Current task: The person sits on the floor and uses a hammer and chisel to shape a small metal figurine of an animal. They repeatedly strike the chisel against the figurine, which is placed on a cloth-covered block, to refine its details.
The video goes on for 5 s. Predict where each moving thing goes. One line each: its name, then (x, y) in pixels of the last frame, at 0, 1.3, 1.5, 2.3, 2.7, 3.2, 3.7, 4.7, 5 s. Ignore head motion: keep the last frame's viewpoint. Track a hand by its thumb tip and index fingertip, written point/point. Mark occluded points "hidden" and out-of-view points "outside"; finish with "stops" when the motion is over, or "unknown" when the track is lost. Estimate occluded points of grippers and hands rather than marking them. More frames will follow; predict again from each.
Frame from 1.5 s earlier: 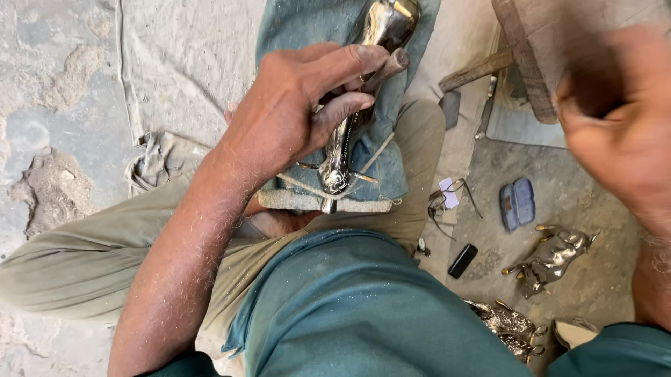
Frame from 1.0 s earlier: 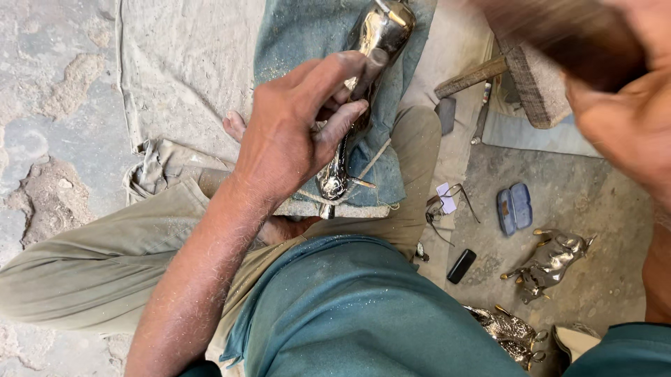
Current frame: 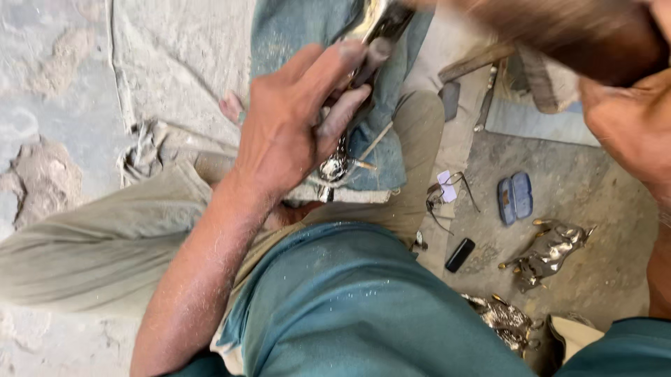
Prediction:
wooden mallet stick: (561, 26) (551, 51) (643, 77) (503, 79) (662, 53) (542, 65) (617, 110) (448, 117) (494, 98)
steel chisel: (371, 61) (373, 79) (379, 84) (364, 98) (373, 93) (376, 100) (378, 105) (300, 80) (332, 78)
left hand: (362, 92)/(360, 44) (359, 105)/(357, 72) (364, 108)/(367, 77) (362, 116)/(363, 84) (364, 116)/(366, 89) (361, 122)/(365, 94) (361, 127)/(364, 97) (319, 107)/(301, 58) (338, 106)/(335, 68)
right hand: (573, 74)/(579, 76) (565, 95)/(572, 75) (571, 97)/(585, 70) (583, 87)/(589, 69) (559, 85)/(589, 39) (591, 108)/(590, 80) (575, 96)/(583, 78) (425, 164)/(432, 141) (451, 161)/(480, 114)

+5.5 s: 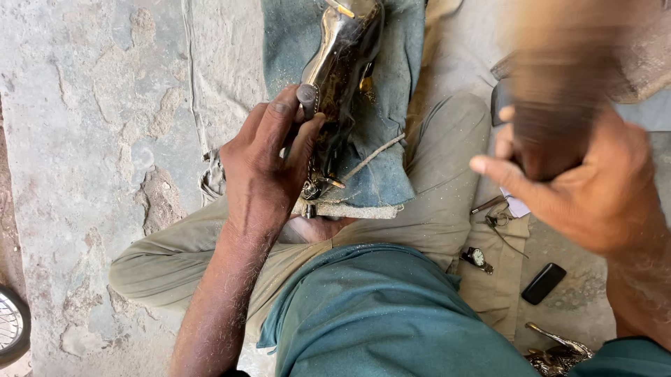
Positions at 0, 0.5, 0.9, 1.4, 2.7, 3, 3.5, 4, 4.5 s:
wooden mallet stick: (561, 84) (429, 84) (408, 96) (475, 86) (441, 92) (432, 112) (581, 94) (454, 87) (437, 225)
steel chisel: (306, 102) (315, 113) (319, 124) (324, 122) (334, 124) (334, 130) (329, 127) (313, 149) (286, 181)
left hand: (320, 122)/(302, 86) (317, 131)/(309, 103) (318, 134)/(313, 107) (318, 136)/(317, 114) (324, 141)/(321, 115) (325, 144)/(322, 117) (323, 144)/(321, 118) (315, 160)/(302, 144) (296, 170)/(287, 164)
right hand: (491, 163)/(517, 141) (485, 144)/(512, 110) (465, 139)/(485, 108) (459, 131)/(484, 104) (480, 137)/(504, 121) (490, 120)/(510, 117) (476, 126)/(505, 117) (490, 138)/(520, 121) (437, 213)/(440, 193)

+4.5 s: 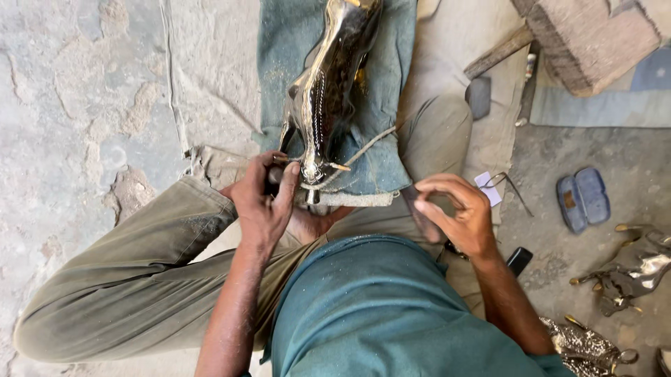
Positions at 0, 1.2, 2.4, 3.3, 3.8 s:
wooden mallet stick: (421, 215) hidden hidden (591, 11) (629, 34)
steel chisel: (276, 176) (299, 153) (320, 146) (348, 77) (370, 89)
left hand: (286, 164)/(276, 159) (304, 157)/(306, 134) (298, 157)/(302, 130) (359, 104)/(353, 66) (359, 112)/(366, 77)
right hand: (421, 204)/(423, 185) (388, 104)/(384, 77) (387, 97)/(382, 86) (505, 133)/(530, 91) (525, 123)/(545, 105)

